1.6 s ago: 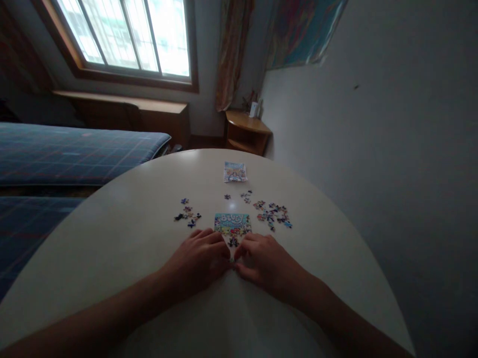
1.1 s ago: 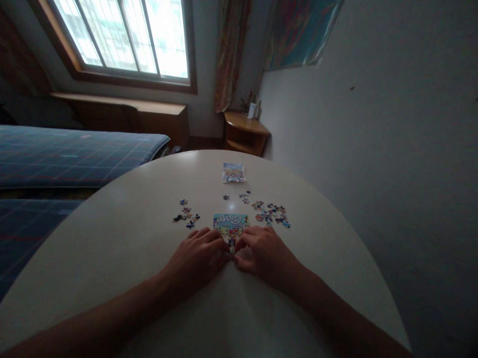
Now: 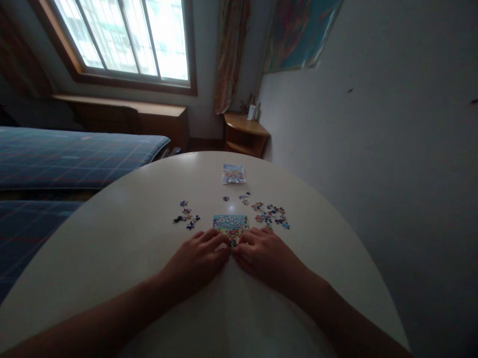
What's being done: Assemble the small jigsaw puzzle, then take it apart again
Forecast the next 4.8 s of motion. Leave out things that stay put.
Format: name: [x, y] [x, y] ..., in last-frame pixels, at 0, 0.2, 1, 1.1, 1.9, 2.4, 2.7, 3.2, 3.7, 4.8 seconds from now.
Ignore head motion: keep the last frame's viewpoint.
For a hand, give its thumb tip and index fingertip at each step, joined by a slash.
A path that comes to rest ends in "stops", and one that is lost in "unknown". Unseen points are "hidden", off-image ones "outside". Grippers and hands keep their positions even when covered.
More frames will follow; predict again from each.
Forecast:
orange patterned jigsaw piece: [259, 219] [259, 219] [259, 219] [259, 219] [259, 219] [259, 219] [259, 219] [260, 218] [259, 217] [239, 233]
left hand: [225, 256]/[228, 256] [225, 258]/[232, 253] [194, 218]/[193, 217] [196, 219]/[196, 218] [188, 218]/[188, 216] [181, 224]/[182, 224] [176, 217]/[176, 215] [184, 217]/[184, 218] [187, 217]/[191, 214] [226, 261]/[237, 245]
right hand: [238, 254]/[240, 257] [238, 256]/[239, 257] [238, 253]/[234, 245] [238, 252]/[234, 245] [239, 252]/[234, 245] [240, 252]/[235, 243] [258, 225]/[255, 222] [264, 221]/[259, 218] [262, 219]/[259, 215] [245, 229]/[241, 229]

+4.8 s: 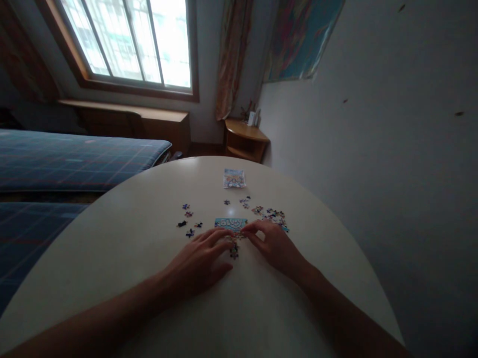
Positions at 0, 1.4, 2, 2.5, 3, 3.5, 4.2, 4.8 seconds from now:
orange and blue jigsaw piece: hidden hidden hidden hidden hidden hidden [257, 234] [252, 246]
right hand: [246, 232]/[241, 232] [240, 241]/[238, 242] [245, 252]/[234, 241] [246, 237]/[241, 235] [266, 219]/[263, 215] [259, 229]/[257, 226] [261, 235]/[256, 236] [258, 248]/[251, 250]

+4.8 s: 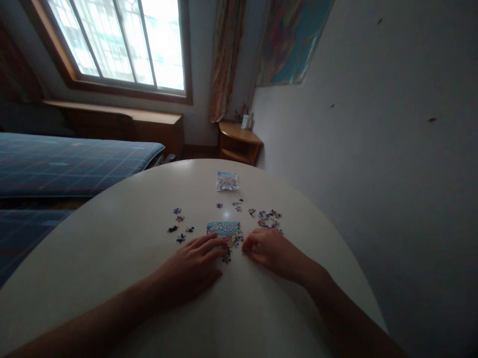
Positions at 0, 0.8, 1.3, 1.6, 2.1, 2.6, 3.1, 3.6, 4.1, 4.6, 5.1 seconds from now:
pink and yellow jigsaw piece: hidden hidden hidden hidden [263, 224] [260, 222] [224, 240] [219, 247] [222, 248] stops
left hand: [216, 270]/[230, 255] [216, 270]/[229, 255] [216, 269]/[229, 254] [216, 270]/[228, 254] [215, 270]/[229, 255] [215, 271]/[229, 255] [215, 245]/[220, 242] [210, 245]/[216, 246] [215, 248]/[218, 250] [216, 253]/[218, 256] [215, 258]/[217, 259]
right hand: [250, 251]/[243, 253] [246, 253]/[244, 253] [274, 229]/[272, 230] [268, 234]/[263, 229] [273, 226]/[271, 225] [262, 225]/[260, 222] [227, 241]/[226, 236] [229, 250]/[224, 249] [228, 257]/[225, 259] [226, 260]/[224, 258] [227, 262]/[224, 259]

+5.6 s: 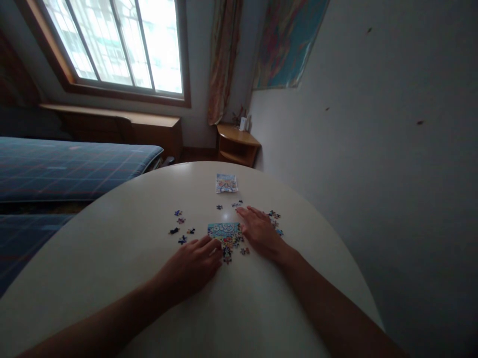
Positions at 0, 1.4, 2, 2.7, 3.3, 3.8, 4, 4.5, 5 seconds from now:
small blue-purple jigsaw piece: [219, 207] [219, 207] [219, 207] [218, 208] [219, 209] [216, 210] [213, 215] [243, 232] [238, 239]
right hand: [241, 224]/[237, 210] [257, 221]/[252, 214] [230, 211]/[230, 209] [218, 212]/[218, 210] [220, 214]/[218, 209] [220, 218]/[214, 213] [217, 219]/[213, 215] [242, 236]/[242, 228] [242, 238]/[239, 240]

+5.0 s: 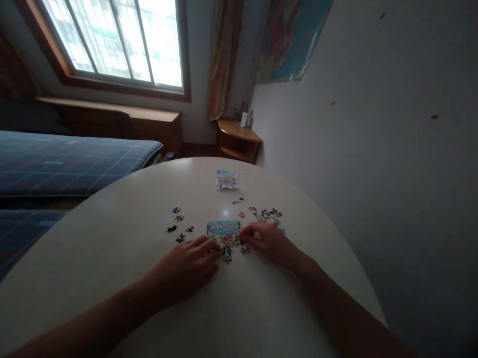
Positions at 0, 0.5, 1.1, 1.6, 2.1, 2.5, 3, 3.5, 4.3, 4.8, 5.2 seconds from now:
red and dark jigsaw piece: hidden hidden hidden hidden hidden hidden hidden hidden [270, 222] [270, 224] [266, 231]
left hand: [213, 263]/[220, 258] [214, 263]/[221, 258] [214, 262]/[221, 258] [214, 263]/[221, 258] [213, 263]/[221, 258] [213, 263]/[220, 258] [214, 262]/[221, 258] [212, 263]/[220, 258] [212, 262]/[221, 260] [213, 257]/[220, 258] [191, 224]/[194, 223]
right hand: [242, 237]/[239, 239] [241, 238]/[238, 239] [241, 241]/[240, 241] [245, 239]/[243, 239] [250, 256]/[247, 254] [248, 251]/[246, 250] [247, 258]/[241, 259] [276, 214]/[272, 209] [271, 226]/[268, 222] [269, 226]/[269, 225] [267, 230]/[266, 230]

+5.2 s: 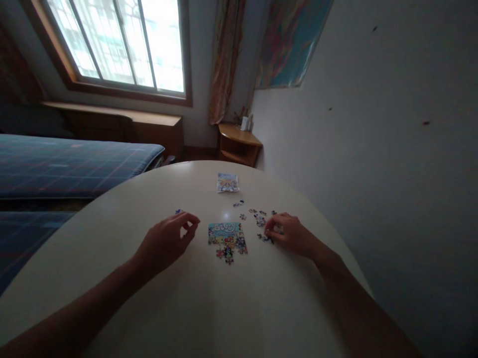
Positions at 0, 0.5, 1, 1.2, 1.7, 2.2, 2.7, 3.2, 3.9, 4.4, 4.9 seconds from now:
red and dark jigsaw piece: [266, 233] [220, 252] [214, 252] [215, 253] [215, 252] [213, 254] [213, 254] [213, 254] hidden hidden hidden
left hand: [194, 225]/[197, 225] [216, 254]/[221, 258] [205, 248]/[208, 250] [206, 247]/[209, 250] [207, 249]/[209, 253] [203, 246]/[206, 243] [183, 235]/[188, 232] [185, 232]/[192, 233] [212, 251]/[216, 246] [213, 253]/[216, 248] [211, 254]/[215, 250]
right hand: [268, 232]/[267, 231] [219, 257]/[222, 253] [225, 262]/[219, 252] [224, 261]/[218, 253] [222, 265]/[215, 256] [290, 218]/[286, 216] [275, 224]/[274, 218] [272, 218]/[269, 214] [267, 226]/[267, 220] [267, 227]/[264, 216] [273, 218]/[271, 219]

